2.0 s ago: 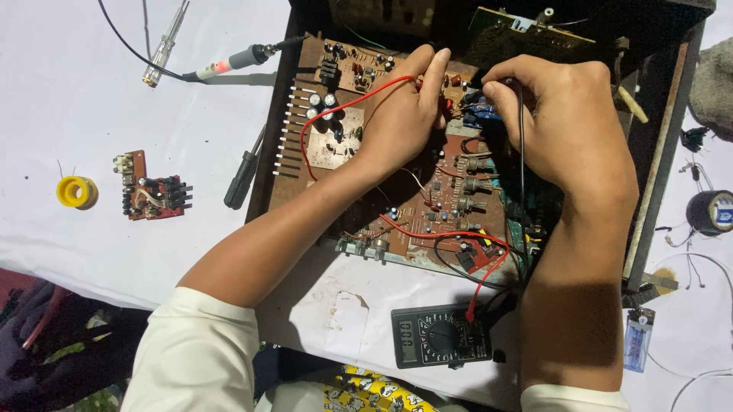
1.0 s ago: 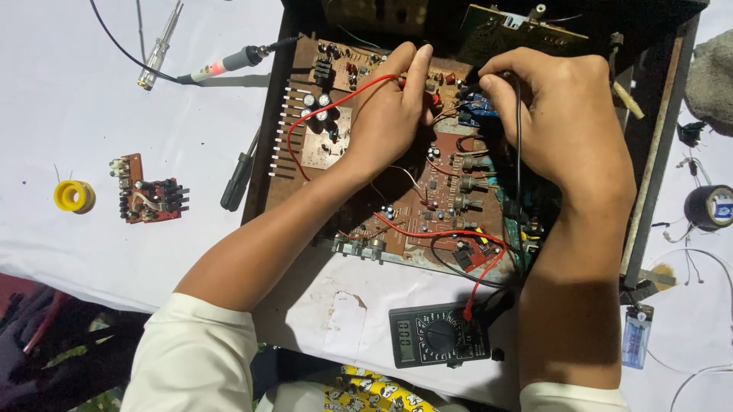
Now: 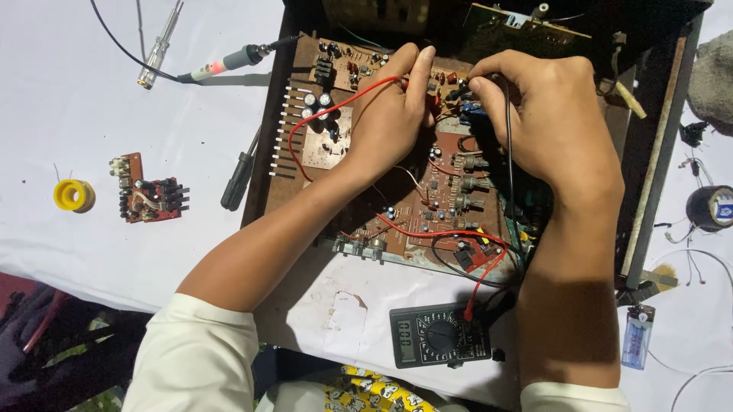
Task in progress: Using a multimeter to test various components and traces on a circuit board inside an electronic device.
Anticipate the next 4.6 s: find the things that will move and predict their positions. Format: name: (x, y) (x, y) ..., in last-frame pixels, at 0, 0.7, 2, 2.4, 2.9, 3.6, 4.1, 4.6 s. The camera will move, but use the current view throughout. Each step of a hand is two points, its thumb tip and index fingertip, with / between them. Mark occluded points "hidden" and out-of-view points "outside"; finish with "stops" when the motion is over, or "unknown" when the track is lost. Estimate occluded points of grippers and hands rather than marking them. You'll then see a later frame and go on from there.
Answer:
red multimeter probe: (432, 97) (430, 97) (430, 90) (422, 92) stops
black multimeter probe: (465, 88) (468, 87) (483, 82) (465, 86) stops
left hand: (430, 55)/(415, 92) (430, 56)/(413, 91) (426, 49)/(419, 86) (418, 52)/(413, 88) (416, 52)/(410, 89) (417, 52)/(409, 89) (418, 50)/(413, 87) (414, 47)/(402, 88)
right hand: (475, 79)/(471, 75) (477, 77)/(473, 73) (495, 71)/(490, 67) (475, 78)/(472, 73) stops

